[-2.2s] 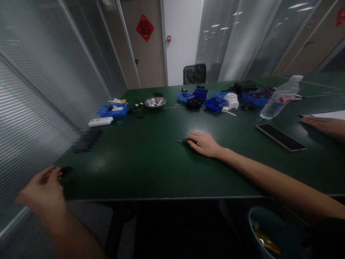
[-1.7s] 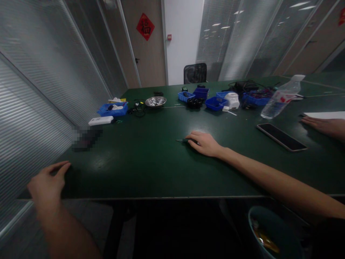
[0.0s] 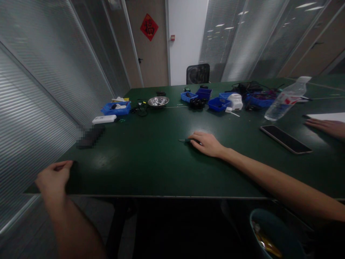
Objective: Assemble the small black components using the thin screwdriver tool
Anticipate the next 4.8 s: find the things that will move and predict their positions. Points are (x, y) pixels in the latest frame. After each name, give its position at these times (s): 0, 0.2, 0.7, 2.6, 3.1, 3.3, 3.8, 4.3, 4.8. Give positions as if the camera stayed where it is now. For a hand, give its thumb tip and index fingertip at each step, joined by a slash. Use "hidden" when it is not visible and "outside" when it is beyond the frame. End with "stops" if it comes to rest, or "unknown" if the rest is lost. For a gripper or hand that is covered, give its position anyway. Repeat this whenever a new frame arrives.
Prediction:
small black plastic component: (71, 166) (72, 166) (72, 165) hidden (74, 165) (76, 164) (76, 163) (79, 161) (80, 160)

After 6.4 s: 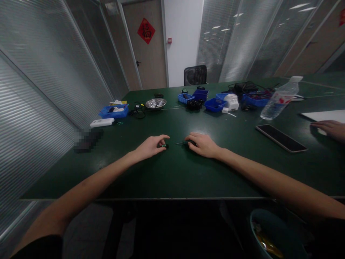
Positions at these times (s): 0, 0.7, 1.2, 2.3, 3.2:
small black plastic component: (163, 146) (171, 146) stops
thin screwdriver: (188, 143) (188, 145) (187, 145) (188, 141) (193, 137)
left hand: (166, 150)/(170, 140) (172, 149)/(173, 146) (173, 149)/(173, 148) (173, 153)/(175, 146) (169, 146)/(172, 142)
right hand: (189, 144)/(185, 142) (187, 147)/(185, 145) (187, 148)/(184, 146) (187, 143)/(185, 141) (191, 138)/(190, 136)

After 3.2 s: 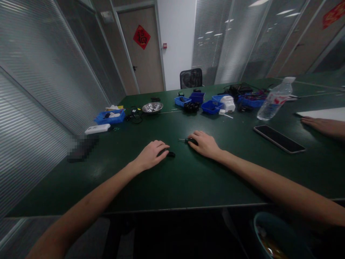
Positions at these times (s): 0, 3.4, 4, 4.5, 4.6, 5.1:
small black plastic component: (169, 154) (69, 179) (69, 179) (69, 179) (69, 179) (57, 183)
left hand: (167, 152)/(170, 148) (55, 180)/(54, 178) (66, 177)/(64, 175) (71, 178)/(72, 175) (70, 178)/(70, 175) (62, 176)/(59, 179)

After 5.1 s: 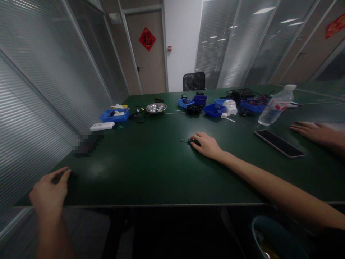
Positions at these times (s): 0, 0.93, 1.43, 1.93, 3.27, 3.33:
left hand: (70, 169)/(66, 171) (67, 172)/(62, 179) unknown

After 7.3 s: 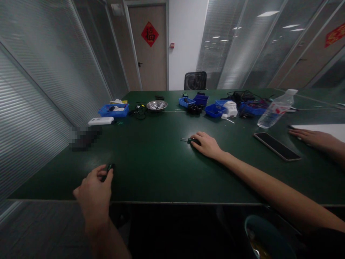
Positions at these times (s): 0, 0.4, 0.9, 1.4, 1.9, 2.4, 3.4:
small black plastic component: (108, 169) (170, 169) (174, 168) stops
thin screwdriver: (193, 140) (193, 140) (192, 158) (195, 166) (195, 168) (194, 169) (192, 170)
left hand: (110, 169)/(107, 169) (169, 170)/(170, 168) (174, 171)/(176, 168) (175, 172)/(177, 167) (174, 172)/(176, 170) stops
right hand: (192, 143)/(191, 139) (192, 143)/(191, 140) (190, 160)/(187, 159) (192, 171)/(187, 167) (193, 172)/(189, 169) (192, 173)/(188, 169) (190, 175)/(186, 170)

